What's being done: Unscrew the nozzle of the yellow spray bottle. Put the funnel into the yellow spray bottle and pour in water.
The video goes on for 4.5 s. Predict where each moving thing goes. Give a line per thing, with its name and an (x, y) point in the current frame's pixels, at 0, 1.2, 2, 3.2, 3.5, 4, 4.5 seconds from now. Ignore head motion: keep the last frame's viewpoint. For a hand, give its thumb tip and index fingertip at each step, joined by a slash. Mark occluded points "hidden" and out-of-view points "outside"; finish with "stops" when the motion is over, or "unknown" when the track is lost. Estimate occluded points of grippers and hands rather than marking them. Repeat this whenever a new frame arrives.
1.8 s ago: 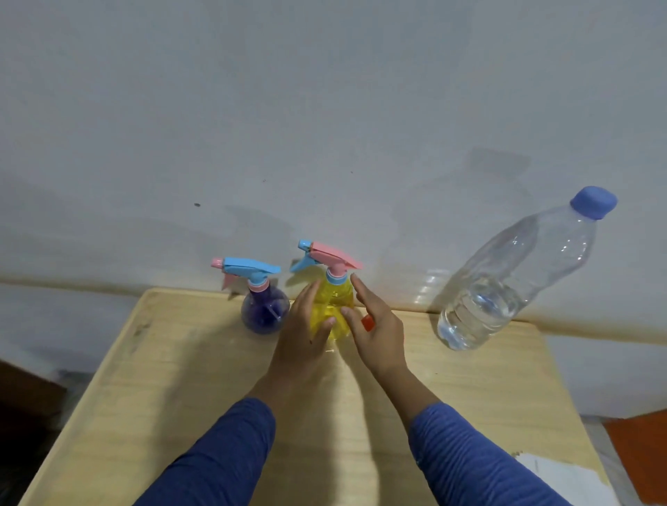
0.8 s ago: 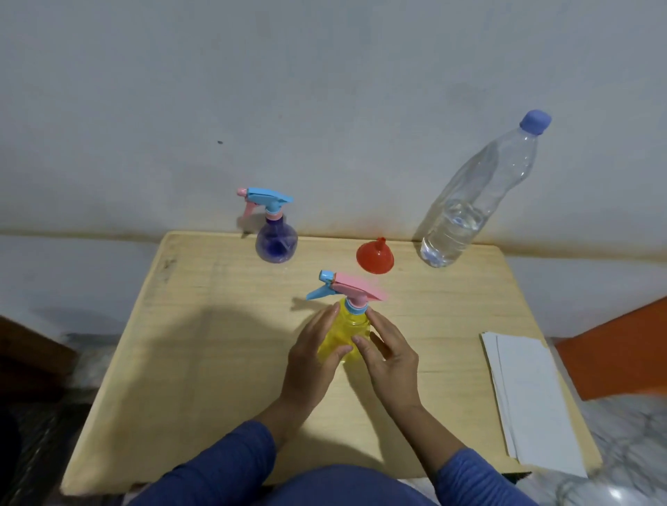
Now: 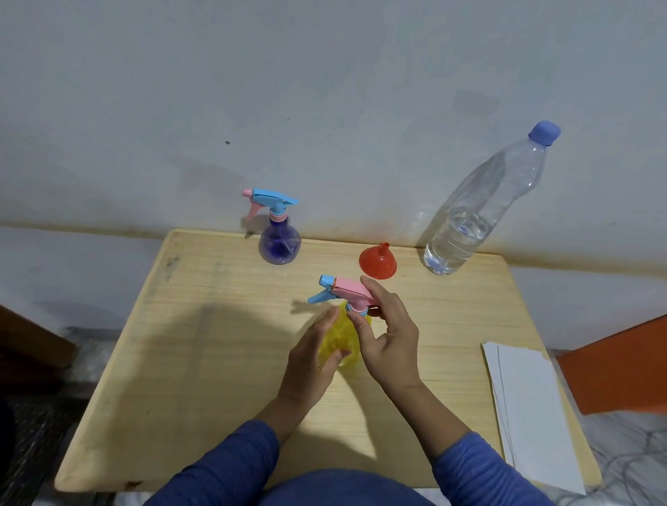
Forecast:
pink spray nozzle with blue trigger: (351, 292) (364, 302) (359, 185) (381, 311) (387, 313) stops
red funnel: (378, 261) (378, 261) (378, 261) (378, 261) (378, 261) (375, 265) (405, 263)
left hand: (347, 354)/(336, 308) (347, 348)/(335, 306) (349, 347)/(336, 304) stops
right hand: (354, 310)/(364, 275) (355, 318)/(358, 264) (360, 214)/(375, 160) (389, 305)/(400, 281) (375, 278)/(396, 245) (371, 272)/(381, 247) (410, 281)/(420, 239)

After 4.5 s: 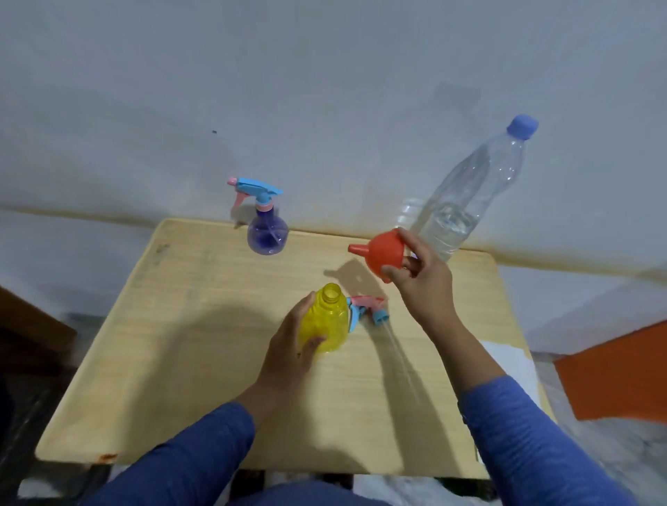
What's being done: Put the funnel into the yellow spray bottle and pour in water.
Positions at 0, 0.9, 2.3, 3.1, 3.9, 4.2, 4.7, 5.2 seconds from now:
yellow spray bottle body: (325, 320) (328, 319) (329, 333) stops
red funnel: (384, 254) (348, 271) (335, 278) stops
clear plastic water bottle: (471, 195) (471, 195) (471, 195) (467, 204) (470, 220) (475, 264) (483, 311) (484, 308)
blue bottle cap: (522, 127) (522, 127) (522, 127) (529, 125) (530, 148) (549, 187) (581, 243) (578, 238)
left hand: (326, 332)/(313, 292) (324, 334)/(313, 292) (283, 286)/(279, 269) (486, 151)/(468, 121) (521, 200)/(501, 151) (533, 247)/(513, 188) (547, 307)/(536, 232) (542, 302)/(530, 226)
right hand: (385, 270)/(397, 229) (358, 287)/(349, 249) (402, 286)/(413, 295) (535, 133)/(535, 114) (510, 155)/(523, 129) (524, 194)/(551, 169) (557, 244)/(570, 225) (562, 246)/(558, 213)

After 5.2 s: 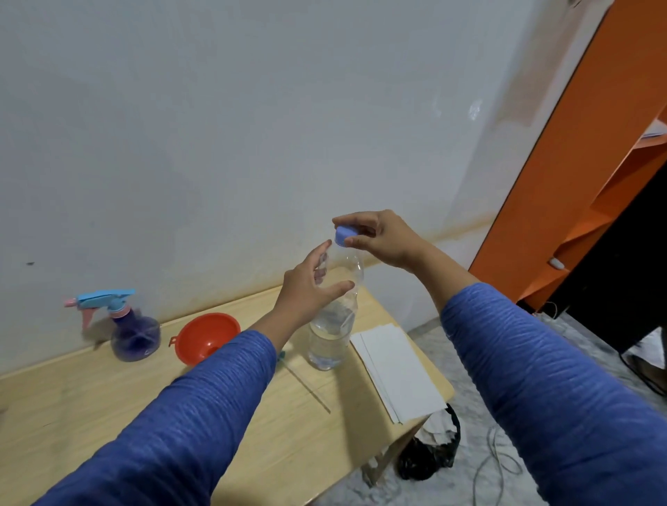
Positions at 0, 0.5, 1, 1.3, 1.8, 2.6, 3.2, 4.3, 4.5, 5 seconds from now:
yellow spray bottle body: (236, 396) (236, 396) (236, 396) (236, 396) (236, 396) (236, 396) (226, 379) stops
clear plastic water bottle: (336, 305) (337, 303) (338, 295) (342, 294) (345, 292) (321, 291) (305, 312) (309, 281) stops
blue bottle cap: (346, 235) (349, 233) (382, 236) (381, 333) (380, 341) (379, 352) stops
left hand: (354, 281)/(328, 238) (353, 282)/(331, 237) (351, 284)/(327, 237) (351, 285)/(325, 240) (351, 285)/(325, 241) (316, 332)/(297, 309) (251, 373)/(195, 369) (242, 374)/(200, 367) stops
right hand: (344, 243)/(334, 225) (340, 241)/(329, 222) (374, 247)/(377, 229) (374, 337)/(387, 317) (371, 324)/(387, 302) (301, 297)/(323, 233) (292, 326)/(253, 272) (304, 301)/(235, 291) (304, 298)/(234, 294) (302, 296)/(233, 294)

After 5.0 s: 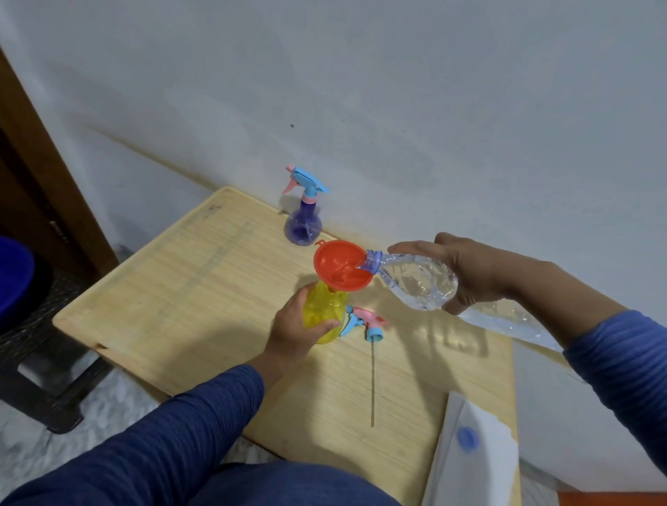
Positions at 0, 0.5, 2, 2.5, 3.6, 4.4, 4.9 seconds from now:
red funnel: (344, 265) (344, 265) (344, 265) (344, 265) (333, 251) (356, 234) (361, 268)
clear plastic water bottle: (466, 294) (467, 301) (490, 322) stops
right hand: (446, 307)/(389, 247) (438, 309)/(411, 231) (497, 325)/(586, 319) (347, 300)/(355, 282) (352, 286)/(358, 272) (389, 263)/(384, 259) (385, 290)/(383, 284)

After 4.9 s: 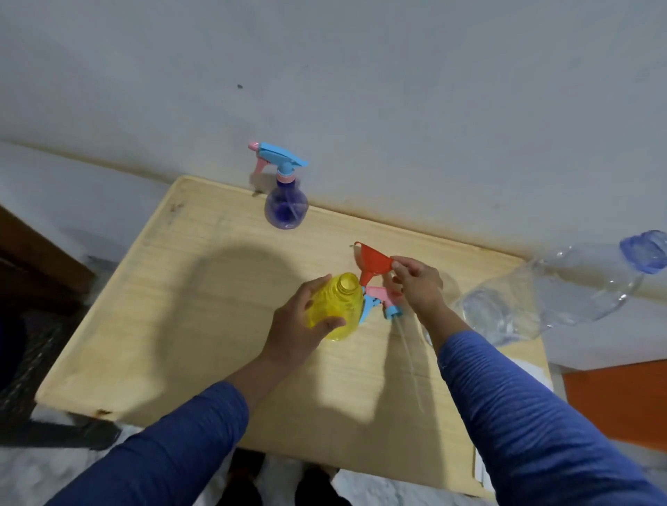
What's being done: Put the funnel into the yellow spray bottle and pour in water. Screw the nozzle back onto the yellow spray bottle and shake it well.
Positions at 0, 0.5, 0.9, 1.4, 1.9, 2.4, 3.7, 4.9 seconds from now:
pink spray nozzle with blue trigger: (380, 296) (382, 298) (418, 255) (459, 150) (374, 213) (358, 265) stops
red funnel: (373, 262) (370, 289) stops
right hand: (396, 264)/(392, 257) (378, 308)/(398, 287) (419, 271)/(444, 239) (425, 193)/(496, 131) (361, 245)/(398, 196) (349, 282)/(364, 251) (333, 287)/(346, 245) (328, 287)/(339, 245)

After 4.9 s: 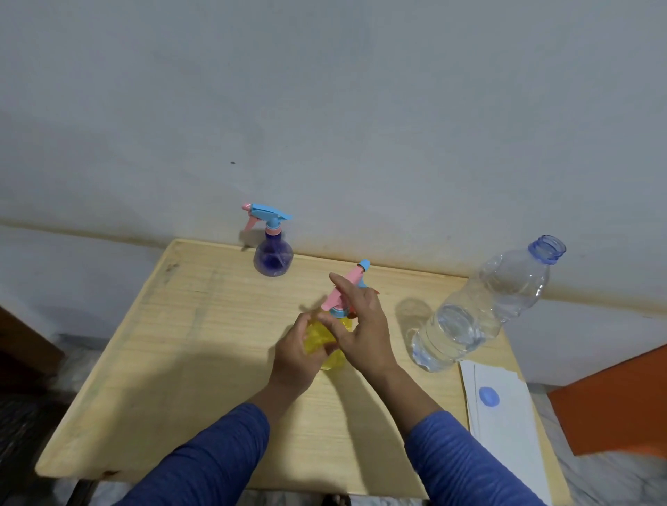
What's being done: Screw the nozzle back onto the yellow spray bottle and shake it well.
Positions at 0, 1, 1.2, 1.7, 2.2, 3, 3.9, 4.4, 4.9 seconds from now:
yellow spray bottle body: (328, 341) (327, 340) (327, 341) (328, 340) (332, 332) (349, 374) (335, 364) (307, 332) (320, 270)
pink spray nozzle with blue trigger: (345, 289) (348, 293) (346, 293) (350, 292) (355, 272) (301, 305) (303, 288) (311, 256) (326, 200)
left hand: (335, 347)/(327, 317) (338, 345)/(324, 317) (338, 345)/(323, 317) (337, 346)/(325, 313) (328, 347)/(319, 320) (219, 387)/(189, 372) (222, 383)/(193, 371) (315, 339)/(301, 301) (326, 277)/(312, 243)
right hand: (323, 313)/(328, 275) (331, 313)/(334, 277) (335, 316)/(335, 275) (328, 311)/(379, 266) (337, 286)/(358, 236) (295, 304)/(282, 306) (296, 290)/(282, 282) (300, 257)/(293, 237) (323, 254)/(338, 222)

